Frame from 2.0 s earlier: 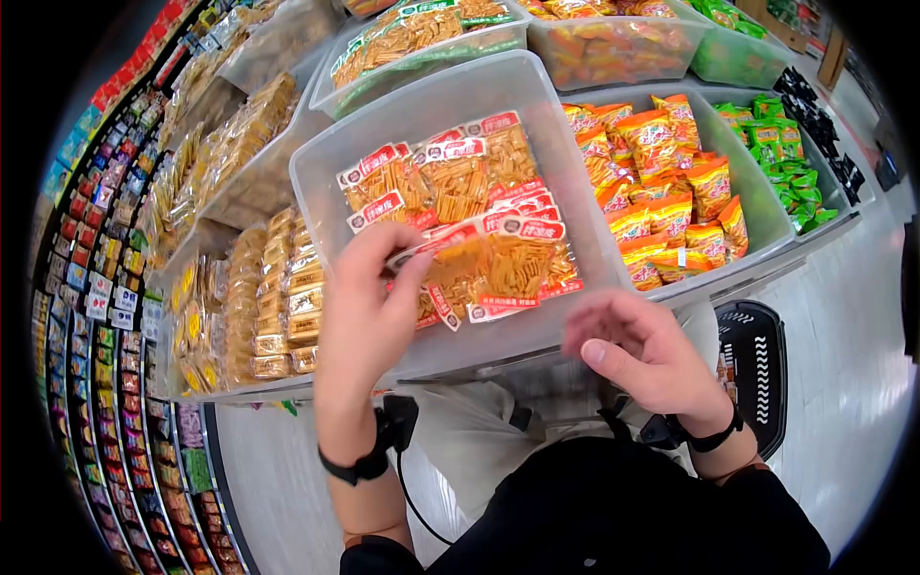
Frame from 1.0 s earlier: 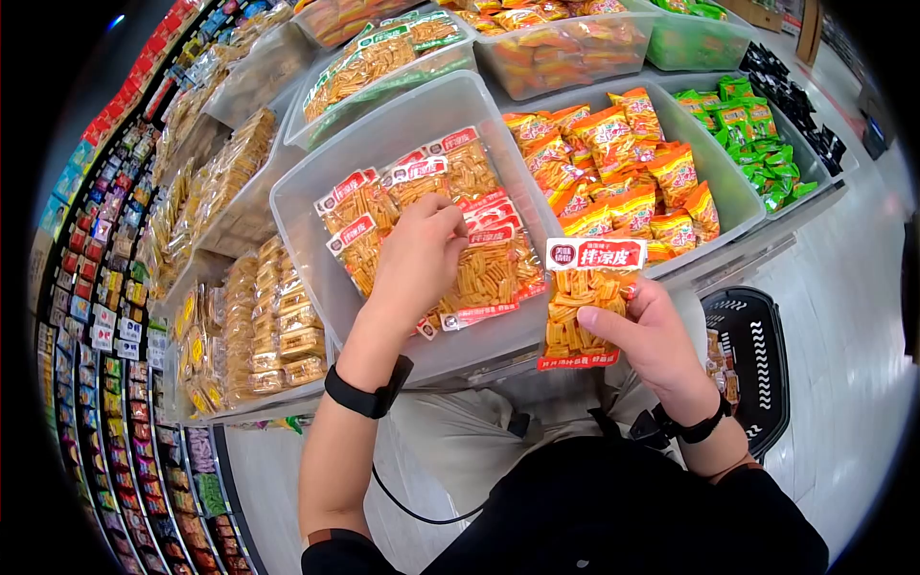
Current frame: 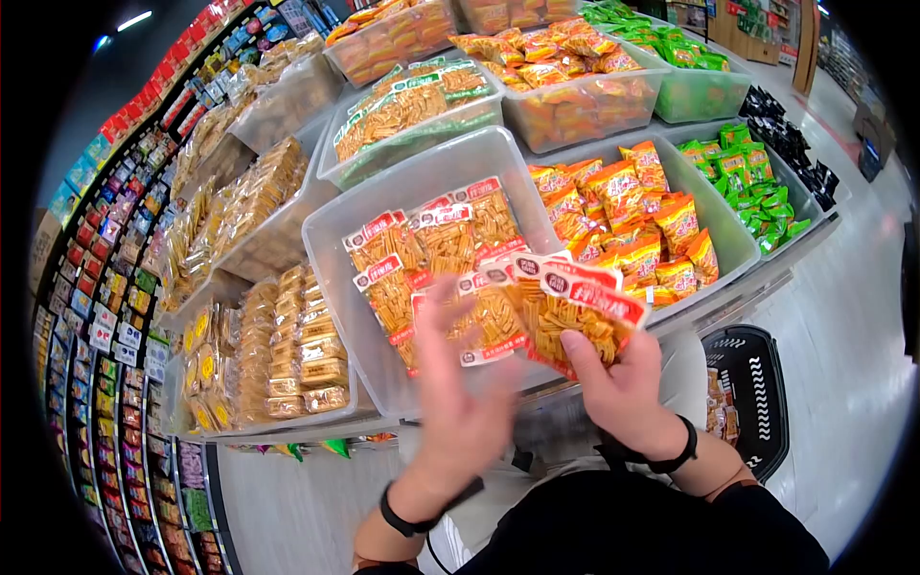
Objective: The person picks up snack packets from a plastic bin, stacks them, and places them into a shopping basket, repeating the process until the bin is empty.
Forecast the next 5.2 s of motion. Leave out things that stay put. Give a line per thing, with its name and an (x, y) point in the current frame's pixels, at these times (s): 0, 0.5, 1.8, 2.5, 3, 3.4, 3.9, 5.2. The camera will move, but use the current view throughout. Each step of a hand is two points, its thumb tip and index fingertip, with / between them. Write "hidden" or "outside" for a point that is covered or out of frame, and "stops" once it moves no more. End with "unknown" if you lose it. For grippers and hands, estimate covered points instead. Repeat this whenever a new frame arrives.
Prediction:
stack of red-and-white snack packets: (572, 316) (493, 325) (565, 377) (738, 421) (722, 428) (722, 428) hidden hidden
left hand: (517, 353)/(445, 284) (498, 356)/(506, 321) (612, 369)/(586, 328) (804, 392)/(802, 377) (788, 379)/(779, 374) (755, 376)/(759, 357) (433, 361)/(444, 347) (478, 302)/(465, 277)
right hand: (562, 344)/(565, 302) (534, 424)/(516, 357) (622, 394)/(605, 356) (804, 396)/(802, 388) (805, 412)/(808, 409) (863, 388)/(846, 373) (849, 455)/(838, 490) (579, 374)/(569, 332)

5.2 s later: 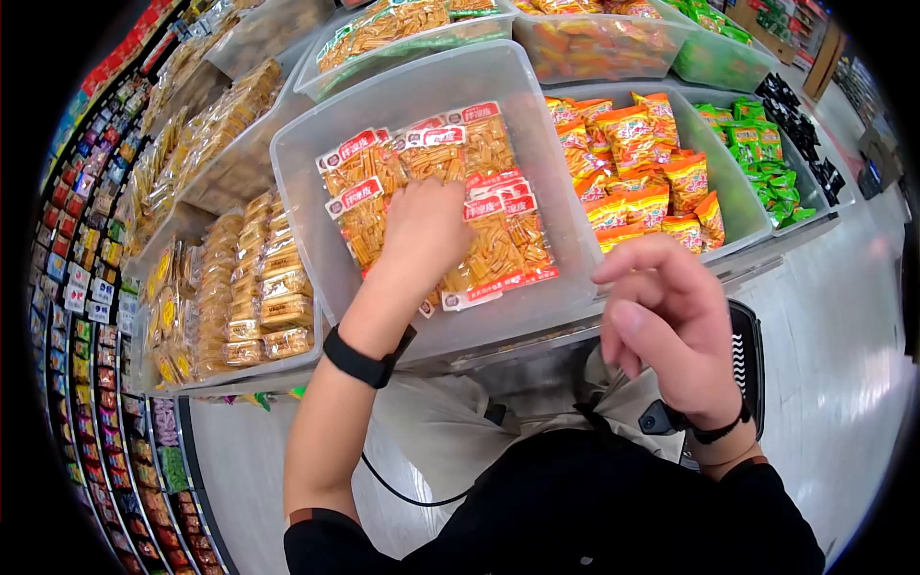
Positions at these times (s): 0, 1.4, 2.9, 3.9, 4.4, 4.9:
stack of red-and-white snack packets: hidden (640, 296) (548, 317) (606, 313) (565, 295) (476, 299)
left hand: (468, 234)/(454, 204) (444, 345)/(439, 349) (492, 263)/(489, 259) (430, 268)/(437, 248) (432, 251)/(401, 210) (491, 323)/(494, 268)
right hand: (613, 323)/(599, 269) (647, 266)/(599, 267) (542, 335)/(525, 287) (597, 315)/(585, 270) (565, 306)/(556, 257) (526, 414)/(512, 310)

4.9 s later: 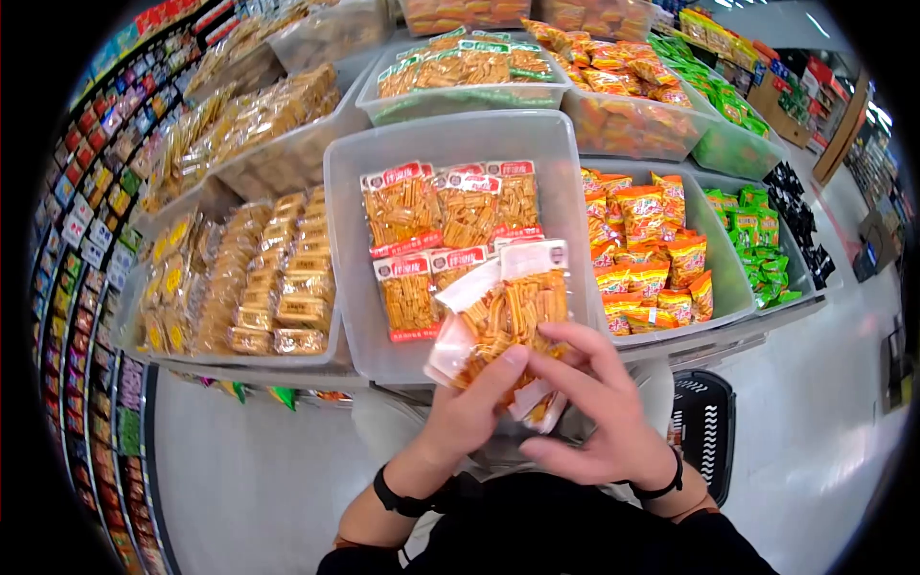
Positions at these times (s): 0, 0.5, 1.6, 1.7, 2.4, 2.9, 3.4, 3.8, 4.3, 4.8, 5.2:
stack of red-and-white snack packets: (510, 333) (559, 379) (548, 372) (551, 368) (731, 431) (720, 468) (732, 467) hidden hidden hidden hidden
left hand: (515, 356)/(520, 311) (547, 418)/(553, 357) (522, 364)/(516, 322) (524, 369)/(520, 324) (733, 411)/(728, 409) (722, 459)/(717, 457) (746, 441)/(741, 447) (743, 391)/(743, 395) (449, 262)/(471, 224) (463, 265)/(463, 250) (465, 274)/(465, 260)
right hand: (533, 436)/(542, 346) (583, 391)/(574, 347) (575, 395)/(571, 346) (577, 392)/(573, 340) (736, 427)/(734, 419) (727, 465)/(725, 461) (749, 465)/(740, 464) (737, 399)/(728, 391) (572, 359)/(551, 346) (584, 347)/(565, 342) (567, 353)/(551, 344)

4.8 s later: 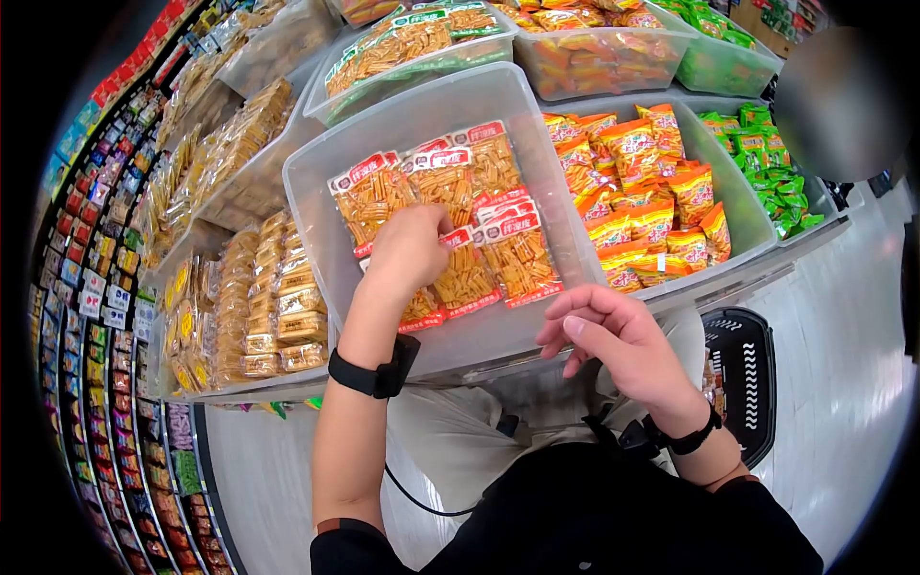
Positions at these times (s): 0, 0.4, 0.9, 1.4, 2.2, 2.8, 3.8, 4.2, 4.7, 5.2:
stack of red-and-white snack packets: (463, 273) (460, 274) (512, 327) (594, 322) (588, 329) (569, 282) (529, 377) (538, 369) (573, 360) (781, 350)
left hand: (443, 247)/(441, 231) (444, 256)/(441, 242) (491, 308)/(490, 296) (509, 232)/(480, 209) (532, 260)/(520, 258) (549, 355)/(444, 250) (525, 422)/(520, 340) (516, 397)/(513, 325) (523, 378)/(550, 318) (787, 303)/(786, 318)
right hand: (571, 321)/(551, 317) (552, 330)/(536, 321) (550, 335)/(549, 279) (594, 334)/(575, 314) (591, 367)/(582, 313) (550, 318)/(562, 270) (555, 393)/(536, 356) (593, 361)/(567, 318) (597, 379)/(573, 329) (806, 346)/(793, 323)

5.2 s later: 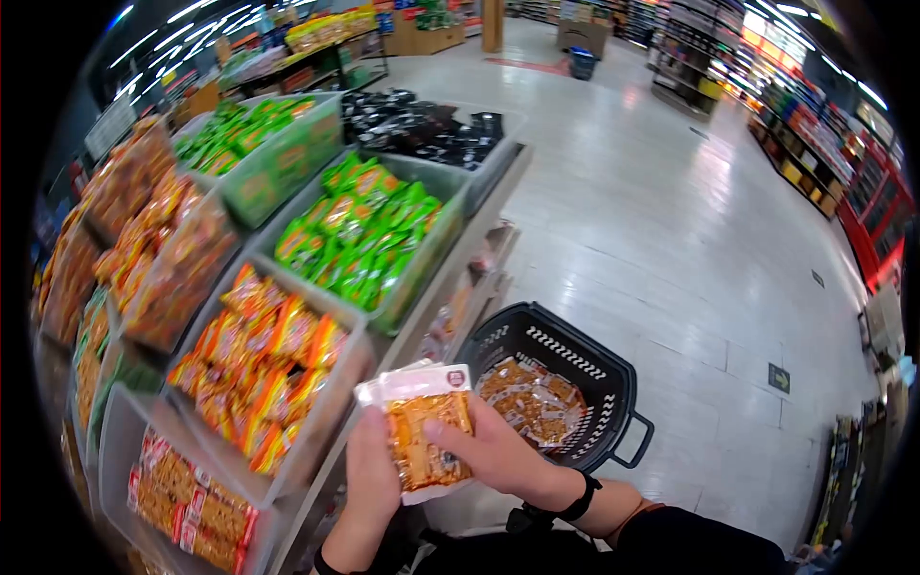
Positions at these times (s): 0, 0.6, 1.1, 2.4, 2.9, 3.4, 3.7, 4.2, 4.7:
stack of red-and-white snack packets: (425, 431) (577, 397) (562, 386) hidden hidden hidden hidden hidden hidden
stack of red-and-white snack packets: (184, 569) (184, 569) (184, 569) (184, 569) outside outside outside outside (212, 570)
left hand: (368, 406)/(404, 400) (574, 385)/(569, 386) (491, 400)/(494, 399) (186, 547)/(176, 531) outside/(181, 573) (180, 544)/(170, 527) (186, 538)/(179, 528) (182, 562)/(178, 561) (175, 546)/(170, 536)
right hand: (427, 423)/(413, 399) (589, 387)/(582, 391) (577, 405)/(577, 427) outside outside/(194, 558) outside outside outside/(223, 574) (228, 573)/(216, 549)

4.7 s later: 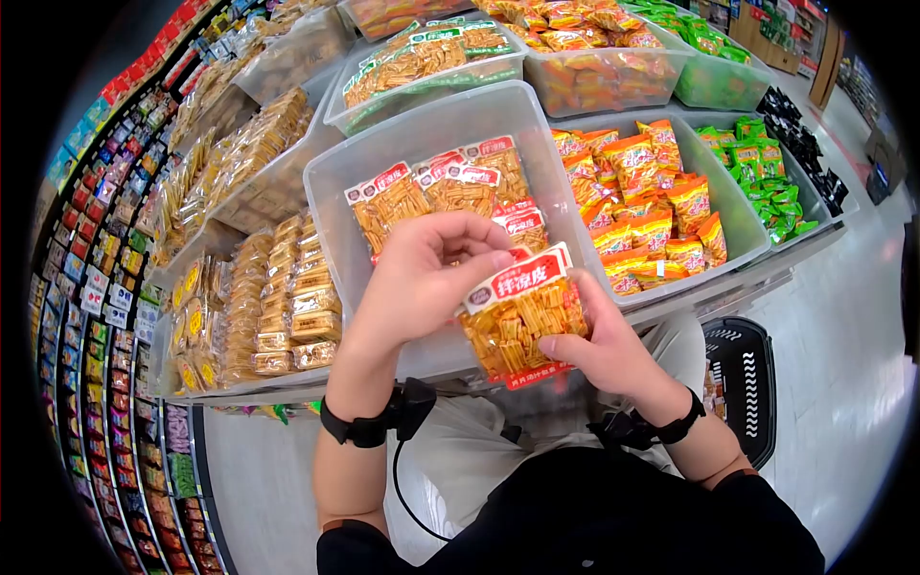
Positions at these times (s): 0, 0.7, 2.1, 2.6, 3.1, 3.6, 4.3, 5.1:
stack of red-and-white snack packets: (523, 319) (497, 284) (583, 326) (573, 329) (577, 313) (578, 327) (744, 351) (755, 381)
left hand: (504, 261)/(509, 247) (511, 311)/(531, 276) (517, 336)/(566, 313) (545, 330)/(546, 300) (473, 311)/(515, 287) (469, 314)/(511, 274) (766, 340)/(757, 320) (753, 361)/(746, 354)
right hand: (542, 335)/(542, 302) (525, 376)/(527, 291) (630, 323)/(633, 275) (608, 338)/(619, 286) (640, 310)/(648, 259) (585, 353)/(593, 298) (768, 362)/(757, 346) (738, 393)/(726, 396)

